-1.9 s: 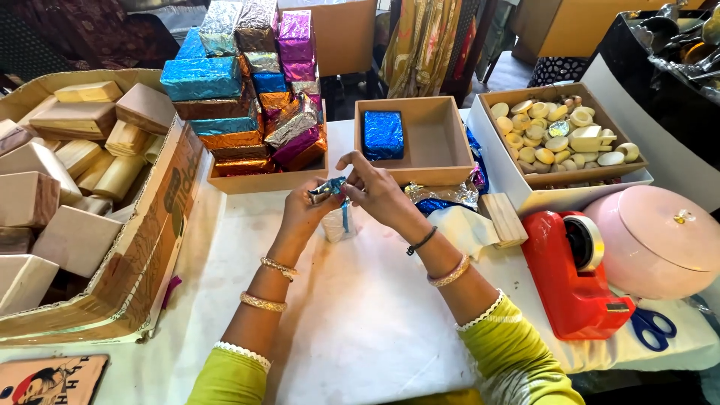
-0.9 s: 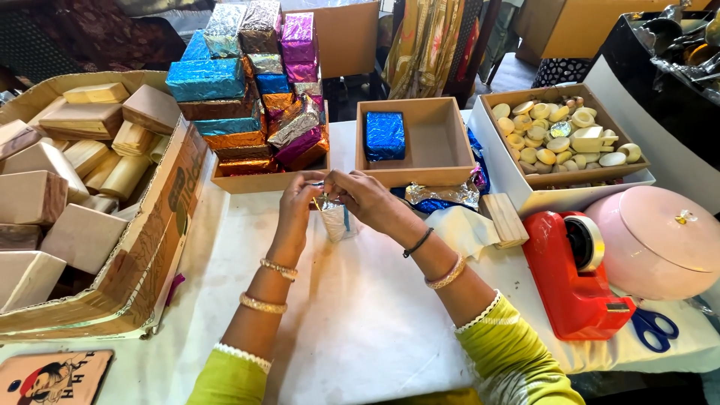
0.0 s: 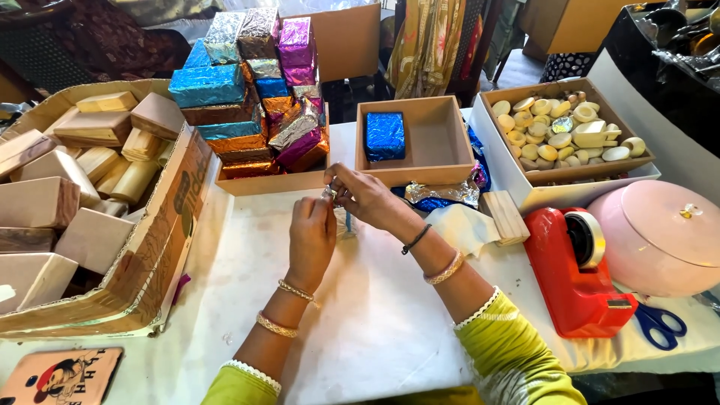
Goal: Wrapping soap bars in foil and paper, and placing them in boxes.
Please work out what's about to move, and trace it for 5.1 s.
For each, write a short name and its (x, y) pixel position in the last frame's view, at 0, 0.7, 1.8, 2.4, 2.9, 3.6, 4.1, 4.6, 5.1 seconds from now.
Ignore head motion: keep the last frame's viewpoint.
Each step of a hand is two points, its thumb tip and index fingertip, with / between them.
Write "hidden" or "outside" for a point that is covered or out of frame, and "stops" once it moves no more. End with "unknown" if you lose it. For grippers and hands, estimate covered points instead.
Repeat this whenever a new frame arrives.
left hand: (331, 209)/(330, 201) (343, 224)/(340, 196) (342, 215)/(333, 198) stops
right hand: (337, 200)/(331, 180) (337, 190)/(335, 179) (340, 213)/(339, 186) (340, 211)/(334, 194) stops

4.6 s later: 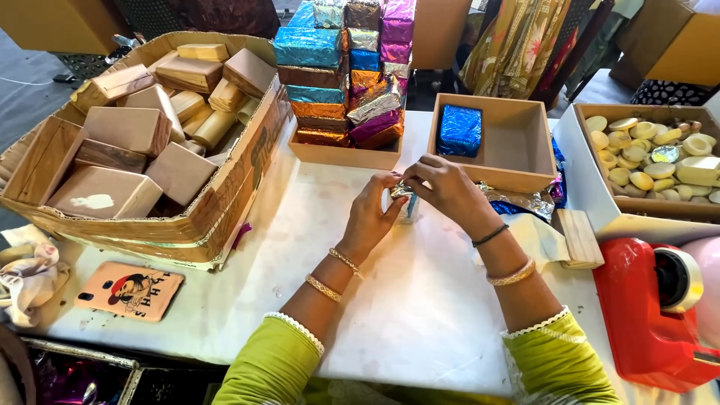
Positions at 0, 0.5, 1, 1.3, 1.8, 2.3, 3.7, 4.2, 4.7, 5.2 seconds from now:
silver foil-wrapped bar: (404, 199) (403, 198) (403, 199) (406, 202) (411, 196) (410, 200) (419, 205) stops
left hand: (406, 197)/(393, 178) (406, 197)/(393, 178) (407, 198)/(397, 177) (406, 199)/(403, 182) (406, 199)/(405, 187) (407, 202)/(406, 193) (414, 209)/(416, 200) (413, 206)/(415, 199) stops
right hand: (407, 185)/(407, 178) (406, 191)/(409, 179) (407, 202)/(406, 191) (411, 197)/(404, 193) (421, 176)/(431, 165) (621, 291)/(640, 283) (703, 346)/(707, 346) (705, 354)/(717, 351) (700, 367)/(706, 368) (546, 287)/(547, 284)

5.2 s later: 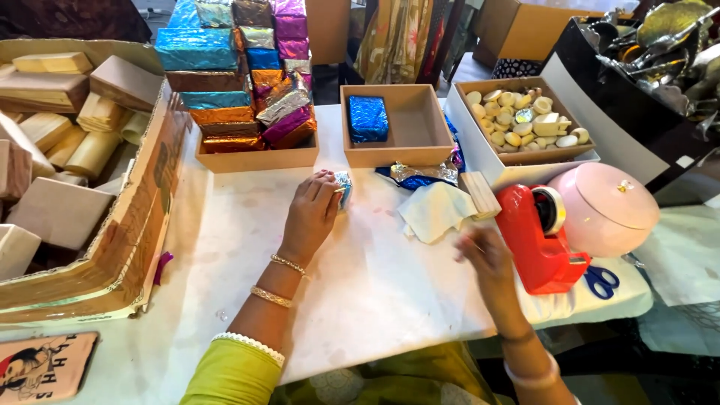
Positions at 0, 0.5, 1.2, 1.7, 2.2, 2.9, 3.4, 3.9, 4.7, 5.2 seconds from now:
silver foil-wrapped bar: (342, 188) (337, 188) (337, 186) (337, 184) (336, 182) (341, 169) (312, 162) outside outside outside
left hand: (339, 193)/(336, 186) (335, 198)/(333, 189) (337, 196)/(334, 188) (336, 195)/(332, 178) (336, 193)/(327, 172) (351, 200)/(319, 168) (319, 180)/(298, 163) (186, 13)/outside (211, 14)/outside (201, 21)/outside
right hand: (465, 241)/(465, 239) (338, 176)/(345, 177) (334, 183)/(345, 170) (344, 179)/(342, 172) (356, 168)/(345, 170) (355, 178)/(353, 154) (344, 182)/(335, 167) (338, 194)/(329, 184) (333, 198)/(327, 188) (330, 200)/(323, 191)

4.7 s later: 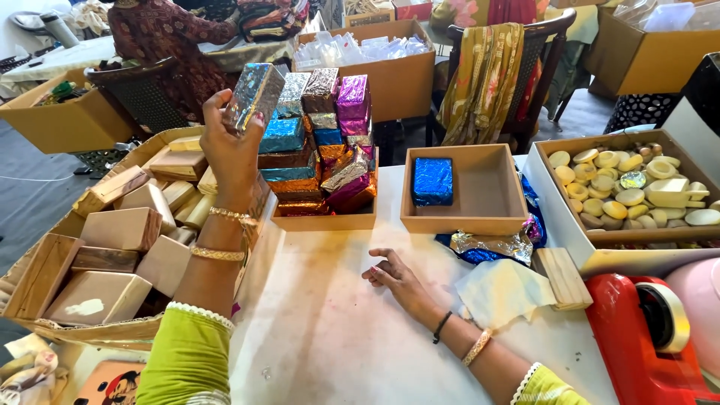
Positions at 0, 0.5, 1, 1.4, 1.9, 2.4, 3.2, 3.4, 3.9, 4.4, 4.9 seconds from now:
silver foil-wrapped bar: (254, 97) (245, 107) (367, 269) (363, 283) (360, 291) (359, 292) (359, 294) (359, 294) (364, 277) (369, 273) (364, 279)
teal foil-wrapped bar: (281, 134) (281, 134) (281, 134) (281, 134) (277, 134) (277, 134) (274, 125) (269, 121) (281, 193) (323, 211) (347, 154)
left hand: (258, 117)/(233, 93) (249, 124)/(226, 104) (355, 285)/(360, 247) (320, 205)/(316, 193) (287, 150)/(263, 116) (281, 157)/(267, 119) (281, 146)/(260, 111) (281, 144)/(258, 111) (281, 210)/(271, 175) (327, 236)/(316, 201) (352, 174)/(329, 146)
right hand: (374, 269)/(371, 255) (371, 270)/(367, 259) (411, 242)/(379, 239) (372, 269)/(368, 256) (367, 274)/(364, 264) (365, 276)/(362, 268) (365, 279)/(361, 267) (363, 279)/(360, 268) (371, 266)/(369, 256) (378, 258)/(378, 252) (371, 264)/(373, 256)

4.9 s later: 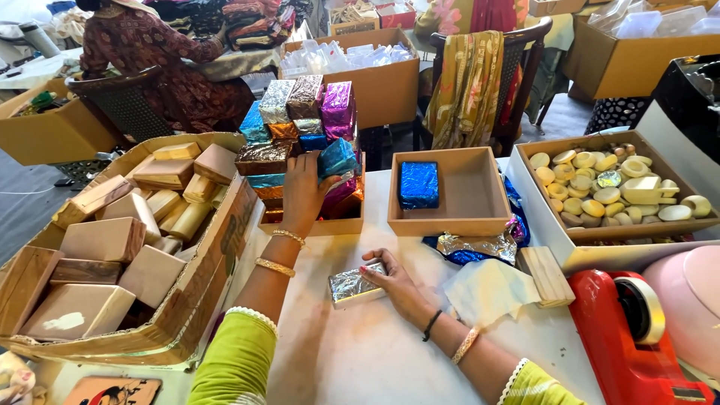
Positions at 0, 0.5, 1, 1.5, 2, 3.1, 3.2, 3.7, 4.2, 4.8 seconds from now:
silver foil-wrapped bar: (357, 285) (354, 285) (355, 284) (357, 284) (356, 287) (358, 293) (359, 293) (359, 285) (367, 264) (274, 158)
brown foil-wrapped bar: (264, 156) (264, 156) (264, 156) (270, 153) (265, 156) (252, 95) (254, 95) (248, 98) stops
left hand: (342, 179)/(317, 152) (322, 173)/(318, 155) (285, 162)/(279, 149) (274, 167)/(250, 143) (272, 173)/(244, 152) (251, 97)/(224, 103) (246, 95)/(226, 103) (254, 115)/(248, 116) (355, 282)/(362, 245) (272, 168)/(260, 148)
right hand: (363, 269)/(364, 261) (361, 271)/(361, 261) (362, 270)/(363, 260) (363, 270)/(364, 260) (361, 271)/(363, 261) (363, 275)/(366, 266) (364, 275)/(366, 266) (366, 270)/(367, 261) (387, 250)/(381, 246) (386, 246)/(373, 247)

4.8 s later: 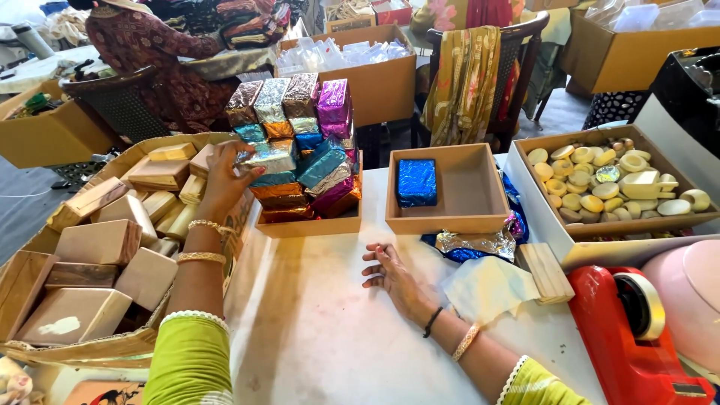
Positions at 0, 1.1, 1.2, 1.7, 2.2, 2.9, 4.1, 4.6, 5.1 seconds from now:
silver foil-wrapped bar: (268, 161) (250, 154) stops
left hand: (265, 172)/(252, 152) (291, 178)/(261, 161) (314, 213)/(302, 199) (353, 290)/(346, 258) (321, 325)/(312, 288) (182, 184)/(175, 173) (198, 183)/(174, 173) (203, 193)/(187, 193) (209, 199)/(192, 188)
right hand: (381, 248)/(368, 249) (378, 248)/(367, 252) (382, 246)/(370, 250) (382, 247)/(376, 248) (375, 255)/(374, 256) (373, 268)/(372, 269) (364, 273)/(363, 274) stops

